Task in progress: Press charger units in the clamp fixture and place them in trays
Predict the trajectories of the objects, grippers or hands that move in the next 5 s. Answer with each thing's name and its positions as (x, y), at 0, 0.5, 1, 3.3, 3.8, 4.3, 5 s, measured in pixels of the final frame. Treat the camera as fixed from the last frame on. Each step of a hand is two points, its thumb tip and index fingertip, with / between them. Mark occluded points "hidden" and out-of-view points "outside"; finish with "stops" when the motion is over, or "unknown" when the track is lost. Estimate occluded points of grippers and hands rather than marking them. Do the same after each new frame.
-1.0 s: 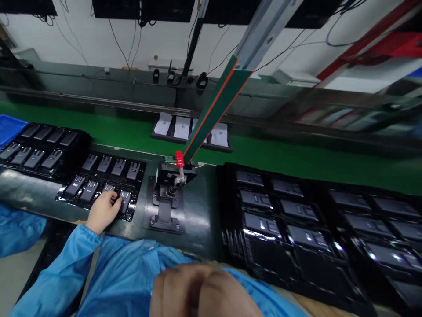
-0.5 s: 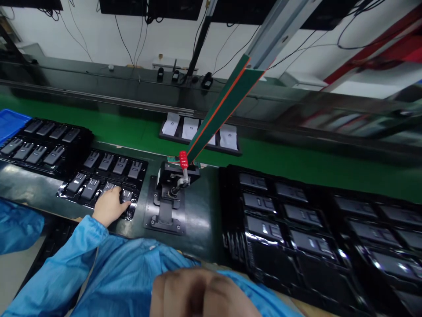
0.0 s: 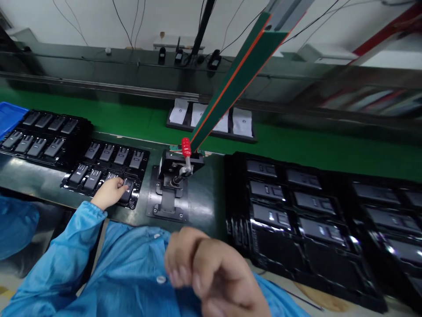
dark gray charger unit: (127, 189) (148, 196) (168, 199) hidden (169, 201) stops
left hand: (127, 186)/(123, 189) (150, 190)/(143, 196) (169, 196)/(158, 203) (230, 240)/(214, 227) unknown
right hand: (195, 297)/(190, 279) (161, 224)/(159, 210) (171, 216)/(169, 205) unknown

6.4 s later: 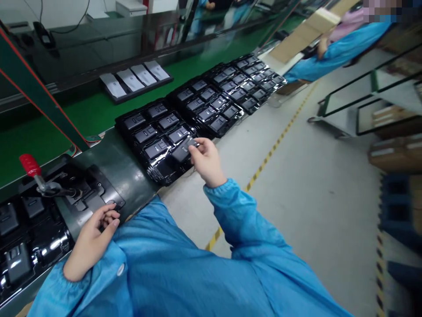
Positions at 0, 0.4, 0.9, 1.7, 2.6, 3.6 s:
dark gray charger unit: (184, 151) (192, 147) (188, 152) stops
dark gray charger unit: (33, 205) (33, 205) (33, 205) (32, 203) (27, 207) (99, 211)
left hand: (116, 217)/(114, 205) (113, 219)/(112, 209) (104, 224)/(104, 215) (42, 204)/(30, 207) (25, 205)/(23, 216) (93, 205)/(90, 218)
right hand: (189, 147)/(191, 143) (199, 145)/(201, 144) (195, 152)/(197, 145) (122, 209)/(122, 213) (122, 210)/(120, 211) (108, 212)/(100, 207)

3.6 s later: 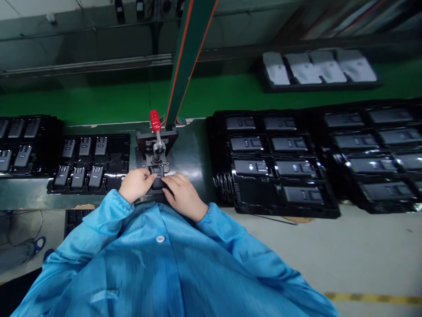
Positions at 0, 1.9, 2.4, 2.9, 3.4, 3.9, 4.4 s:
red-handled clamp lever: (155, 121) hidden hidden (170, 166) (156, 120) stops
left hand: (156, 174)/(148, 182) (192, 204)/(190, 194) unknown

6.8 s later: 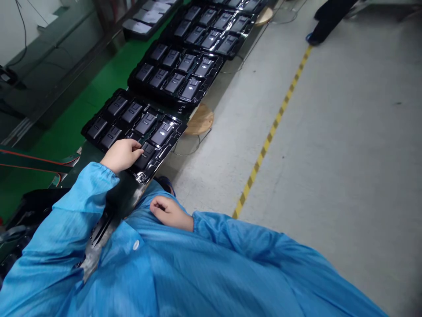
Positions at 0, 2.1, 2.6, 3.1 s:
right hand: (150, 209)/(151, 212) (142, 217)/(142, 217) (126, 229)/(126, 229) (130, 223)/(135, 220)

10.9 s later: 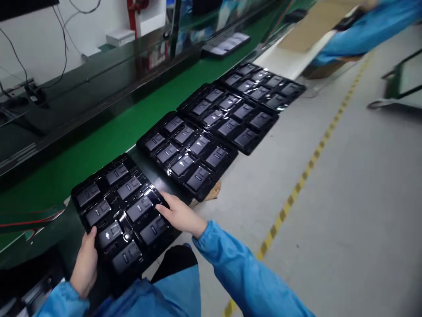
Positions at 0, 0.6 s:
dark gray charger unit: (154, 229) (149, 235)
black plastic tray of chargers: (122, 218) (119, 210)
right hand: (157, 203)/(154, 193) (148, 198)/(149, 193)

